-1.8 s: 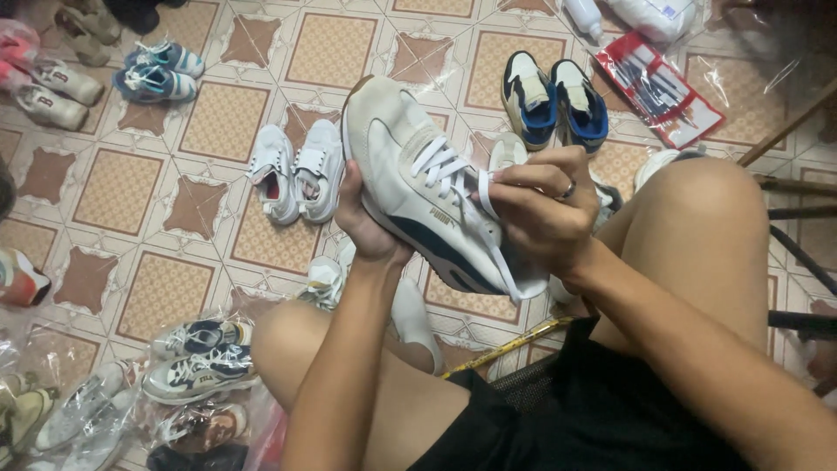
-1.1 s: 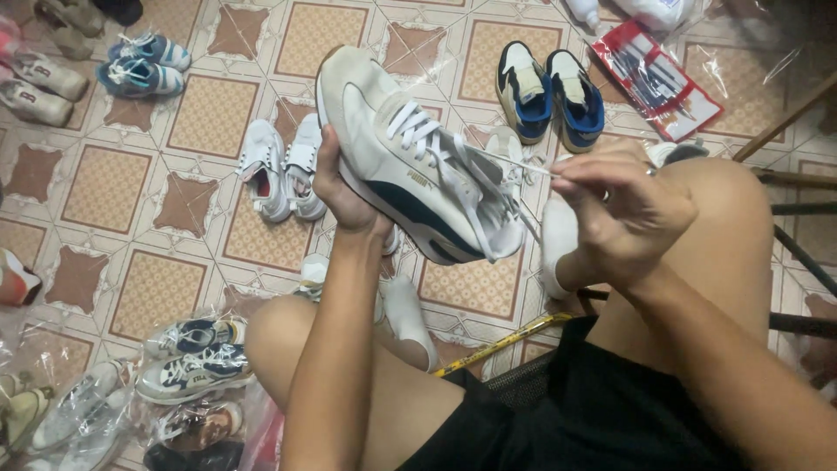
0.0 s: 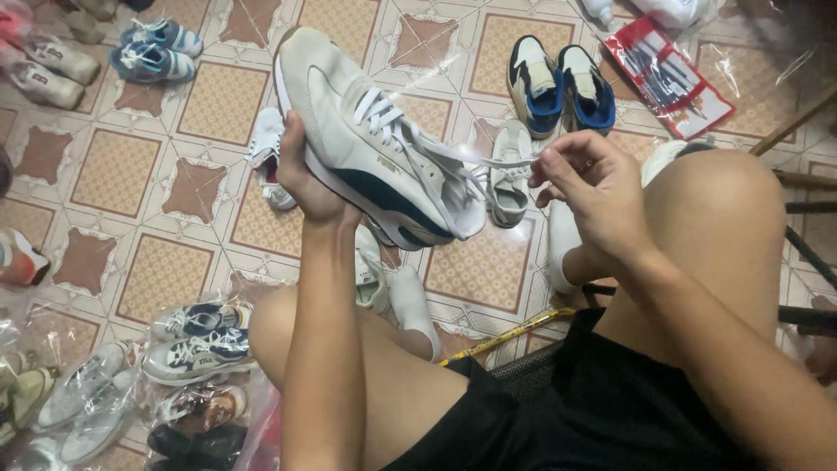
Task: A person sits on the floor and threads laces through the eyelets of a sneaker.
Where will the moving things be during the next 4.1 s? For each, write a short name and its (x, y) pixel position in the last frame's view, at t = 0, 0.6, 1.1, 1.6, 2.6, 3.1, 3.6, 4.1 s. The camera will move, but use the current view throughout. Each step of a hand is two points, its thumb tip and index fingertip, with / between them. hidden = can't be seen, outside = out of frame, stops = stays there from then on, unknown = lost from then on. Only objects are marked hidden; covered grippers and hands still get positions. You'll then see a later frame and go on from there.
white and grey Puma sneaker with dark stripe: (373, 141) (368, 140) (399, 147) (388, 145) (390, 154) (459, 216) (485, 213) (452, 177)
flat white shoelace: (442, 152) (423, 160) (444, 162) (442, 157) (484, 152) (529, 167) (515, 191) (487, 174)
left hand: (286, 119)/(317, 86) (300, 140)/(315, 98) (345, 152)/(356, 114) (318, 132)/(336, 92) (326, 125)/(358, 104) (422, 152)/(459, 143) (430, 151)/(473, 144) (396, 165)/(424, 143)
right hand: (545, 151)/(548, 152) (474, 214)/(473, 193) (467, 211)/(467, 199) (496, 211)/(489, 220) (600, 146)/(588, 105) (620, 113)/(625, 49) (549, 170)/(551, 164) (507, 200)/(517, 190)

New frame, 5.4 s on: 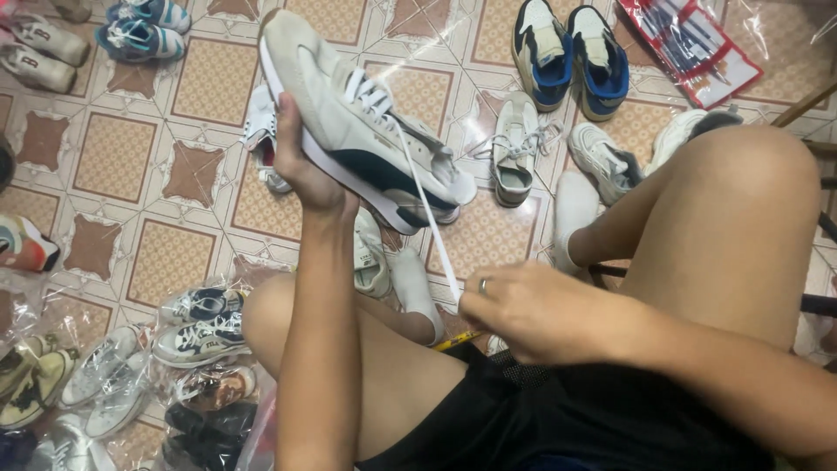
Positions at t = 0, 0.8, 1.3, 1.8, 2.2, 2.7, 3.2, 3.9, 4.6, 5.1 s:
white and grey Puma sneaker with dark stripe: (360, 126) (357, 120) (407, 162) (422, 168) (426, 169) (426, 172) (436, 184) (414, 163) (408, 139) (407, 142)
flat white shoelace: (411, 165) (405, 154) (447, 182) (463, 183) (467, 184) (467, 184) (470, 197) (453, 176) (449, 141) (447, 148)
left hand: (284, 103)/(317, 65) (261, 130)/(291, 77) (323, 156)/(352, 95) (352, 162)/(380, 111) (356, 156)/(390, 118) (352, 157)/(394, 121) (368, 162)/(413, 141) (332, 149)/(370, 106) (348, 157)/(370, 112) (350, 149)/(373, 108)
right hand: (503, 325)/(485, 318) (493, 336)/(489, 326) (513, 181)/(507, 161) (505, 175)/(499, 168) (536, 188)/(518, 190) (526, 149)/(516, 204) (505, 164)/(498, 212) (522, 167)/(507, 169) (464, 184)/(464, 170) (461, 201)/(457, 197)

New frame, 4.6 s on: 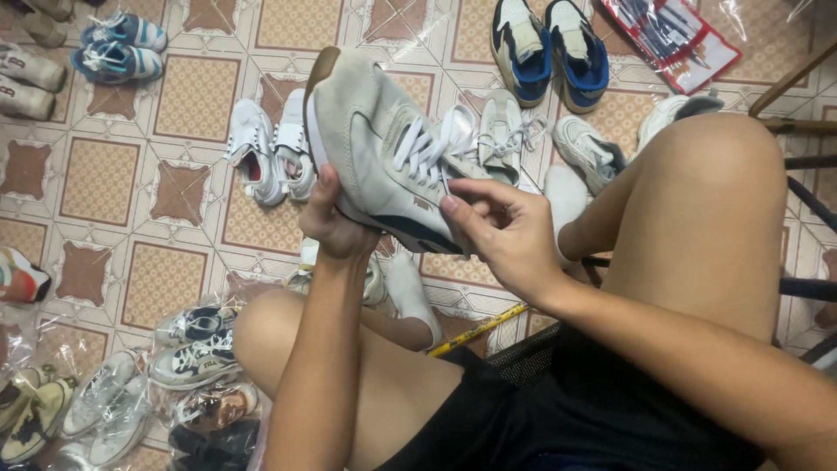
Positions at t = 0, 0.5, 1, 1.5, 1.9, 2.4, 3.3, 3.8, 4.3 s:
white and grey Puma sneaker with dark stripe: (390, 154) (388, 159) (359, 151) (356, 149) (327, 134) (315, 136) (332, 151) (368, 157) (388, 166)
flat white shoelace: (429, 157) (426, 164) (398, 165) (393, 162) (382, 157) (386, 156) (374, 175) (410, 176) (428, 185)
left hand: (329, 178)/(349, 130) (329, 170)/(351, 127) (275, 155)/(300, 109) (260, 161)/(286, 112) (231, 162)/(258, 108) (229, 166)/(254, 113) (232, 177)/(257, 116) (286, 180)/(310, 122) (330, 181)/(362, 135)
right hand: (447, 200)/(447, 185) (445, 217)/(440, 214) (449, 284)/(447, 285) (466, 275)/(468, 280) (491, 244)/(489, 252) (475, 274)/(478, 288) (432, 281)/(417, 223) (433, 256)/(442, 192) (430, 224)/(432, 216)

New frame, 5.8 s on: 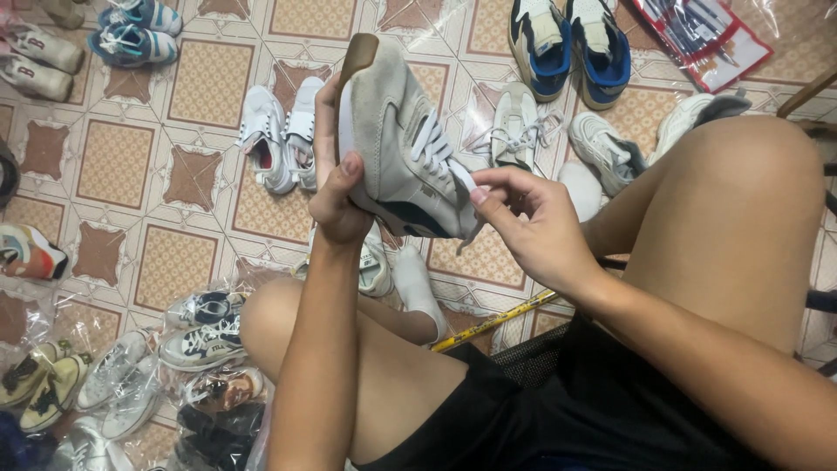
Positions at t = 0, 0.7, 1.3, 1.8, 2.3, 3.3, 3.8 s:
white and grey Puma sneaker with dark stripe: (405, 147) (408, 144) (405, 142) (395, 135) (388, 142) (377, 141) (359, 137)
flat white shoelace: (447, 160) (453, 165) (453, 158) (439, 156) (430, 166) (419, 157) (430, 144)
left hand: (362, 168)/(353, 70) (362, 167)/(352, 72) (360, 163)/(347, 73) (348, 151)/(327, 71) (303, 145)/(335, 103) (280, 151)/(309, 96) (277, 145)/(306, 98)
right hand: (475, 201)/(467, 185) (474, 195)/(463, 195) (488, 182)/(475, 182) (497, 227)/(465, 244) (461, 350)/(428, 333) (519, 202)/(505, 193) (651, 95)/(640, 89)

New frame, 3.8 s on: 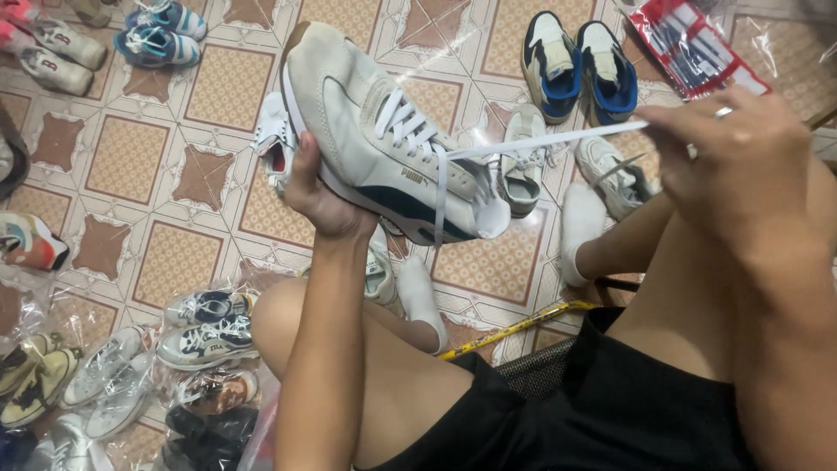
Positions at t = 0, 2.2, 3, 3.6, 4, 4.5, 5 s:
white and grey Puma sneaker with dark stripe: (385, 139) (403, 153) (418, 161) (419, 159) (420, 156) (422, 155) (416, 149)
flat white shoelace: (447, 152) hidden (462, 168) (458, 166) stops
left hand: (308, 139)/(337, 98) (304, 147)/(325, 95) (327, 155)/(352, 99) (330, 152)/(357, 98) (327, 150)/(356, 98) (336, 142)/(368, 96) (327, 137)/(361, 89)

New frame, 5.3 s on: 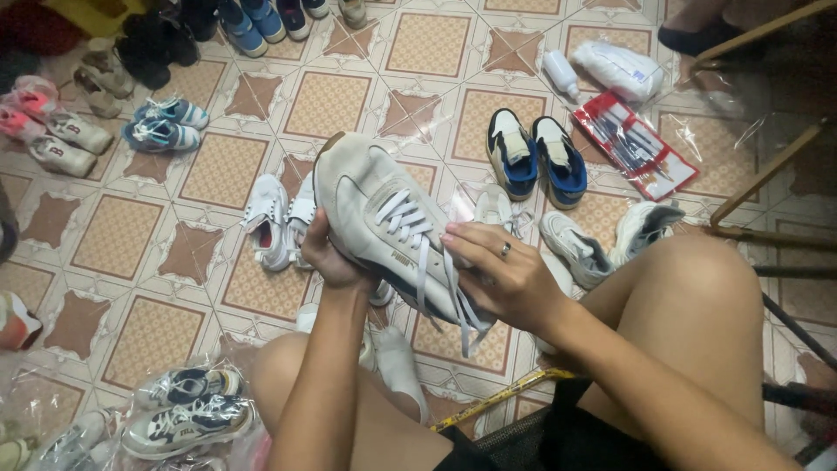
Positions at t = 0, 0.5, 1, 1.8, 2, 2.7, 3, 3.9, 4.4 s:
white and grey Puma sneaker with dark stripe: (392, 228) (393, 225) (397, 224) (397, 219) (401, 218) (401, 219) (405, 219) (354, 214) (340, 209)
flat white shoelace: (426, 241) (430, 233) (431, 232) (434, 224) (438, 223) (440, 225) (445, 225) (396, 220) (394, 219)
left hand: (316, 216)/(344, 177) (317, 215)/(345, 174) (321, 215)/(350, 177) (331, 215)/(354, 178) (343, 217)/(362, 181) (353, 228)/(366, 185) (358, 230)/(374, 194) (286, 215)/(306, 176) (270, 208)/(288, 173)
right hand: (455, 263)/(441, 236) (472, 235)/(461, 222) (469, 234)/(448, 224) (458, 231)/(477, 239) (468, 233)/(478, 247) (450, 229)/(443, 235) (452, 224)/(448, 234) (454, 286)/(448, 281) (507, 291)/(501, 291)

